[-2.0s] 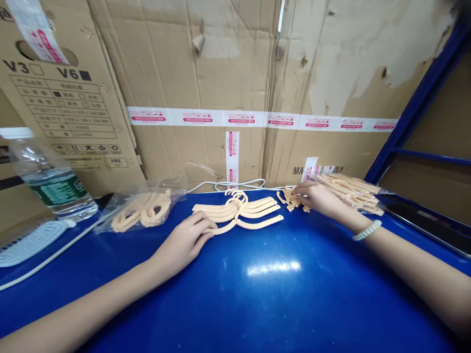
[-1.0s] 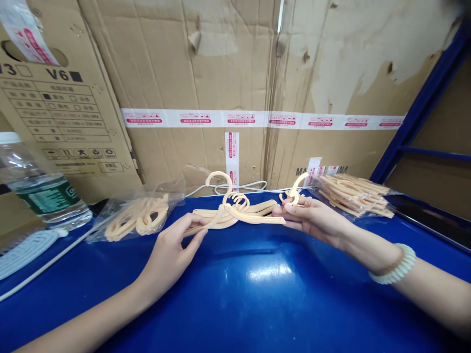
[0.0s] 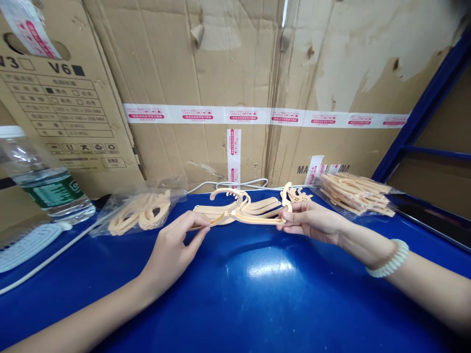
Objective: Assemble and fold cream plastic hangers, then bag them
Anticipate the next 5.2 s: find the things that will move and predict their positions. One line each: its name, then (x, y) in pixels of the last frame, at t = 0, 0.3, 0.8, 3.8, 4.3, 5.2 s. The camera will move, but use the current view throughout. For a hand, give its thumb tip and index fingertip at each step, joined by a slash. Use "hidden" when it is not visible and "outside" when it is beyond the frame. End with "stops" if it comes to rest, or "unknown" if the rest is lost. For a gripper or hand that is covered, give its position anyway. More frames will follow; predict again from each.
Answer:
cream plastic hanger: (234, 212) (233, 211) (227, 202) (244, 248) stops
small cream hook-shaped end piece: (286, 198) (290, 196) (296, 190) (323, 246) stops
right hand: (277, 217)/(280, 216) (277, 215)/(281, 216) (281, 206)/(284, 207) (328, 250)/(323, 239) (325, 247)/(322, 239) (297, 213)/(291, 212)

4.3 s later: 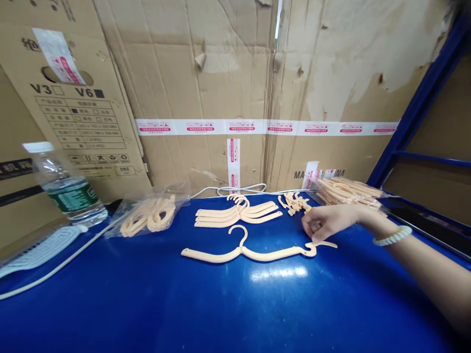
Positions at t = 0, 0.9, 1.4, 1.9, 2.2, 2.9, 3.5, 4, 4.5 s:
cream plastic hanger: (240, 218) (240, 218) (239, 217) (238, 205) (236, 203) (234, 198) (239, 205) (240, 207) (240, 209)
small cream hook-shaped end piece: hidden (284, 202) (282, 203) (288, 199) (285, 196) (290, 182) (285, 193) (282, 197) hidden
right hand: (315, 248)/(314, 241) (291, 216)/(287, 216) (293, 213)/(285, 216) (290, 196)/(286, 196) (294, 185)/(293, 184) (285, 198)/(288, 190) (283, 207)/(284, 205) (280, 210)/(281, 209) unknown

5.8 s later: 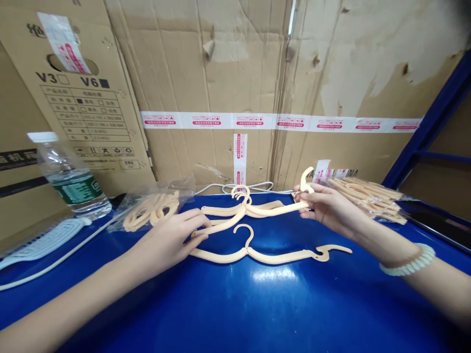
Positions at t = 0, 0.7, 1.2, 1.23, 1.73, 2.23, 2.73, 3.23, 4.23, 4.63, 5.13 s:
cream plastic hanger: (247, 250) (247, 250) (247, 250) (247, 250) (247, 250) (247, 250) (246, 249) (243, 244) stops
cream plastic hanger: (245, 209) (243, 241) (250, 262) (250, 262) (248, 259) (247, 260) (246, 256) (243, 249) stops
small cream hook-shaped end piece: (305, 183) (320, 205) (332, 251) (332, 251) (333, 261) (312, 239) stops
left hand: (204, 232)/(208, 233) (193, 244)/(187, 254) (199, 256)/(190, 268) (199, 256)/(191, 268) (194, 257)/(188, 268) (207, 276)/(215, 265) (210, 265)/(214, 266) (209, 254)/(214, 256) (211, 252)/(217, 246) (204, 223)/(210, 223) (214, 255)/(219, 246)
right hand: (298, 197)/(296, 192) (319, 208)/(313, 207) (339, 248)/(335, 249) (339, 249)/(335, 249) (341, 262)/(339, 250) (307, 282)/(289, 253) (290, 262)/(289, 253) (285, 258)/(286, 250) (283, 255)/(283, 246) (302, 202)/(298, 196) (301, 223)/(298, 215)

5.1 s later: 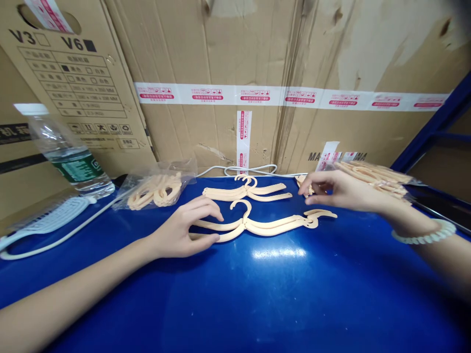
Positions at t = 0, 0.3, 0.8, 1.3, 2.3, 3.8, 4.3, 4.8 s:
left hand: (218, 231)/(223, 223) (216, 235)/(225, 229) (217, 224)/(221, 222) (211, 207)/(215, 207) (211, 207)/(213, 212) (208, 205)/(214, 205) stops
right hand: (306, 203)/(303, 196) (311, 230)/(301, 219) (302, 209)/(299, 206) (296, 199)/(286, 193) (288, 200)/(291, 200) (316, 179)/(303, 174) (315, 189)/(304, 186) (315, 182)/(331, 193)

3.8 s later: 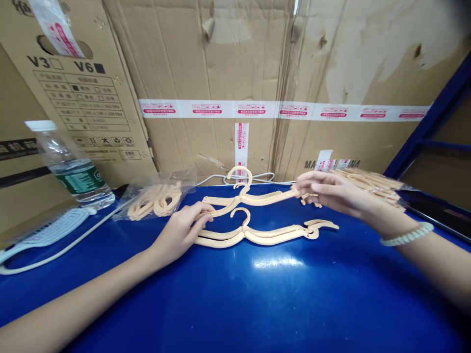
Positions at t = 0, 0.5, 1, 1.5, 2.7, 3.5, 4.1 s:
small cream hook-shaped end piece: hidden hidden hidden (321, 189) (304, 187) (297, 193) (301, 184)
right hand: (310, 187)/(298, 183) (312, 197)/(301, 194) (312, 189)/(327, 200) (310, 191)/(322, 193) (293, 201)/(294, 201) (286, 212)/(293, 210) (282, 203)/(290, 200)

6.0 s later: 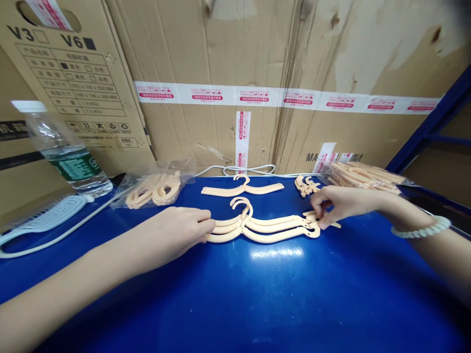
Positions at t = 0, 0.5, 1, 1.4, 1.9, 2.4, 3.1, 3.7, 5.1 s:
cream plastic hanger: (245, 219) (245, 219) (245, 219) (241, 214) (239, 217) (243, 225) (244, 224) (248, 234) (241, 237)
cream plastic hanger: (244, 225) (244, 225) (244, 225) (242, 219) (240, 221) (243, 228) (244, 228) (247, 236) (242, 238)
small cream hook-shaped end piece: (318, 227) (315, 219) (317, 223) (308, 217) (307, 217) hidden hidden hidden (328, 235)
left hand: (206, 233)/(197, 240) (209, 227)/(201, 232) (203, 220)/(198, 220) (204, 237)/(214, 218) (202, 227)/(212, 222) (198, 232)/(212, 224) (206, 235)/(213, 220) stops
right hand: (318, 228)/(325, 221) (317, 220)/(326, 215) (299, 213)/(300, 208) (293, 236)/(285, 217) (292, 236)/(288, 220) (292, 242)/(288, 221) (292, 239)/(287, 219) (294, 240)/(288, 220) (293, 219)/(288, 215)

